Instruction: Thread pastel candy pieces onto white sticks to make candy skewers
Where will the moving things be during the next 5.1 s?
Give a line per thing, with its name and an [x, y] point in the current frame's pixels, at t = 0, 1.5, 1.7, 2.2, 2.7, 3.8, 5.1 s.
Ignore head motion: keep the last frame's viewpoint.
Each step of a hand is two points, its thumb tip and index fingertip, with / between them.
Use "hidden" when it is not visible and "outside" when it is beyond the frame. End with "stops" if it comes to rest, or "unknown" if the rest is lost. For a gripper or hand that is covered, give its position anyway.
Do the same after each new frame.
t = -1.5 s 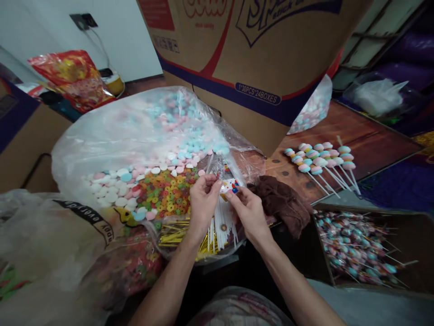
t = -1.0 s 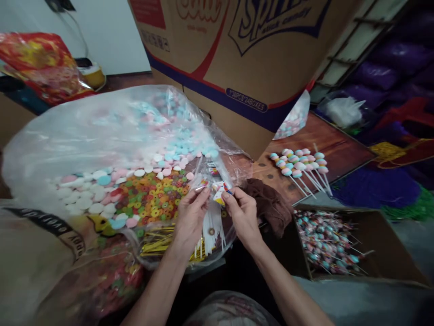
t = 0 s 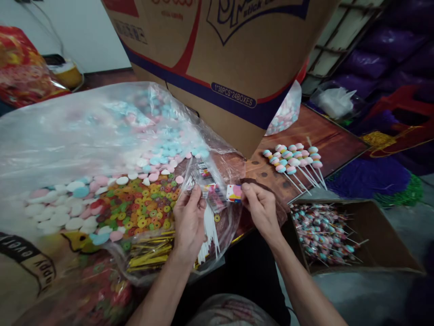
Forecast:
pastel candy skewer: [275, 162] [238, 200] [233, 203] [225, 205] [214, 207] [207, 205] [204, 207]
clear printed candy wrapper: [220, 191] [202, 192] [202, 193] [205, 197] [201, 199] [199, 198] [197, 200]
left hand: [201, 184]/[195, 187] [178, 182]/[180, 184] [183, 184]/[185, 187] [180, 186]/[184, 188] [187, 187]/[197, 189] [188, 186]/[201, 189] [186, 186]/[202, 191]
right hand: [247, 184]/[249, 201] [266, 208]/[260, 208] [259, 210]/[254, 213] [253, 213]/[247, 216] [240, 219]/[234, 219] [231, 216]/[224, 216] [227, 219]/[220, 222]

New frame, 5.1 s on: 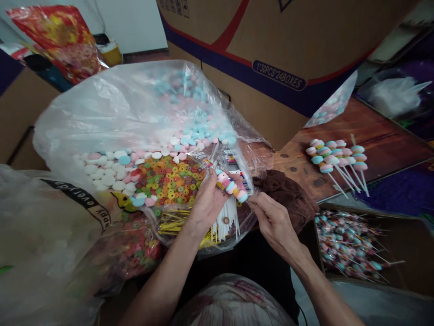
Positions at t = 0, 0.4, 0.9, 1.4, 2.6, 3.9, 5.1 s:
pastel candy skewer: [232, 187] [229, 184] [224, 184] [221, 188] [215, 179] [219, 170] [177, 171]
clear printed candy wrapper: [224, 180] [222, 177] [217, 176] [216, 182] [212, 174] [217, 166] [177, 167]
left hand: [216, 165]/[230, 172] [227, 170]/[236, 179] [234, 174]/[232, 181] [217, 162]/[220, 168] [227, 171]/[229, 182] [232, 185]/[240, 188] [175, 180]/[181, 186]
right hand: [252, 203]/[244, 204] [246, 201]/[239, 206] [241, 203]/[232, 202] [238, 201]/[233, 207] [229, 195]/[224, 199] [226, 204]/[228, 215] [211, 210]/[207, 215]

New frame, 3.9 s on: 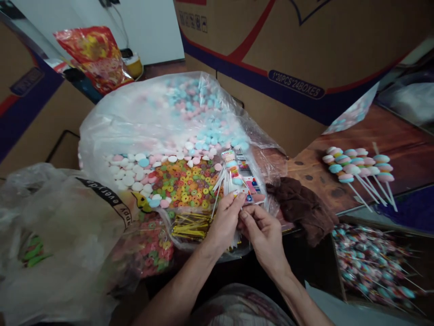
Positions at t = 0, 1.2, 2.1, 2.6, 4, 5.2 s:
pastel candy skewer: [234, 175] [194, 174] [230, 176] [235, 175] [249, 173] [302, 193]
clear printed candy wrapper: [233, 171] [194, 171] [231, 172] [236, 171] [250, 171] [300, 189]
gold twist tie: hidden [217, 209] [224, 190] [230, 192] [246, 190] [316, 224]
left hand: [248, 191]/[255, 194] [191, 183]/[198, 189] [224, 190]/[220, 190] [230, 187]/[225, 194] [250, 191]/[244, 191] [317, 215]/[317, 226]
right hand: [241, 210]/[242, 220] [224, 214]/[220, 219] [228, 190]/[230, 197] [234, 193]/[236, 197] [255, 199]/[242, 195] [319, 229]/[317, 242]

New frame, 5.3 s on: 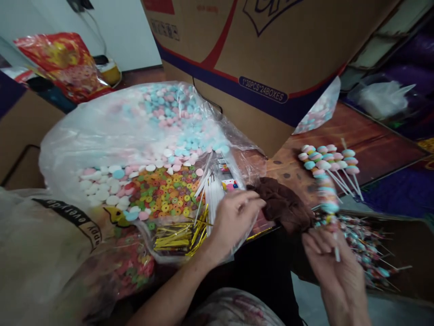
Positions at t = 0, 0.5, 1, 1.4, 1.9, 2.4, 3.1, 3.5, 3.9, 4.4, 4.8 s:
bunch of pastel candy skewers: [330, 161] [325, 159] [317, 158] [297, 167] [303, 167] stops
clear printed candy wrapper: hidden [222, 171] [215, 168] [219, 185] [234, 192] [222, 192] [218, 193] [218, 190] [220, 190] [230, 189] [238, 189]
left hand: [256, 199]/[261, 199] [224, 174]/[218, 169] [214, 172]/[209, 172] [222, 182]/[217, 176] [234, 185]/[228, 185] [215, 183]/[213, 187] [199, 186]/[195, 194] [196, 185]/[194, 192] [195, 181]/[195, 190] [217, 184]/[211, 184] [217, 179]/[213, 183]
right hand: [334, 227]/[335, 235] [336, 153]/[359, 153] [323, 155]/[327, 152] [306, 164]/[311, 155] [240, 191]/[239, 196] [245, 188]/[245, 201] [238, 189]/[241, 203] [240, 189]/[247, 206] [241, 188]/[245, 204] [252, 187]/[256, 202] [300, 179]/[295, 183]

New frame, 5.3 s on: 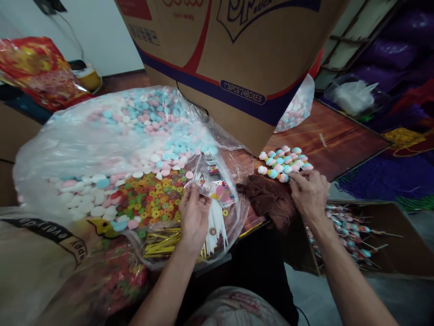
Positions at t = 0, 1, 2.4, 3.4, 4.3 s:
clear printed candy wrapper: [214, 191] [211, 193] [203, 190] [203, 189] [212, 184]
pastel candy skewer: [274, 174] [270, 172] [238, 204] [219, 199] [216, 190]
left hand: [198, 180]/[197, 184] [190, 179]/[189, 182] [178, 179]/[179, 190] [200, 178]/[205, 182] [217, 182]/[222, 189]
right hand: [292, 178]/[289, 174] [288, 178]/[286, 178] [260, 214]/[258, 215] [241, 212]/[236, 213] [226, 205]/[227, 218]

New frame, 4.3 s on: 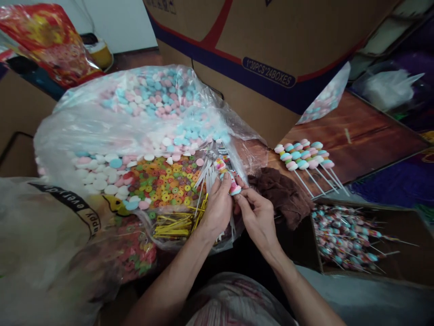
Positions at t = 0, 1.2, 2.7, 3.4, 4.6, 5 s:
clear printed candy wrapper: [224, 172] [222, 172] [217, 184] [218, 183] [214, 179] [213, 177]
pastel candy skewer: [229, 178] [224, 176] [221, 189] [222, 188] [218, 185] [217, 183]
left hand: [231, 170]/[235, 178] [240, 175]/[239, 182] [216, 159]/[218, 173] [216, 160]/[220, 174] [217, 166]/[223, 174] [208, 167]/[223, 169]
right hand: [237, 195]/[237, 208] [234, 195]/[235, 208] [238, 201]/[230, 200] [236, 200]/[226, 198] [231, 206]/[223, 195] [230, 204]/[226, 185]

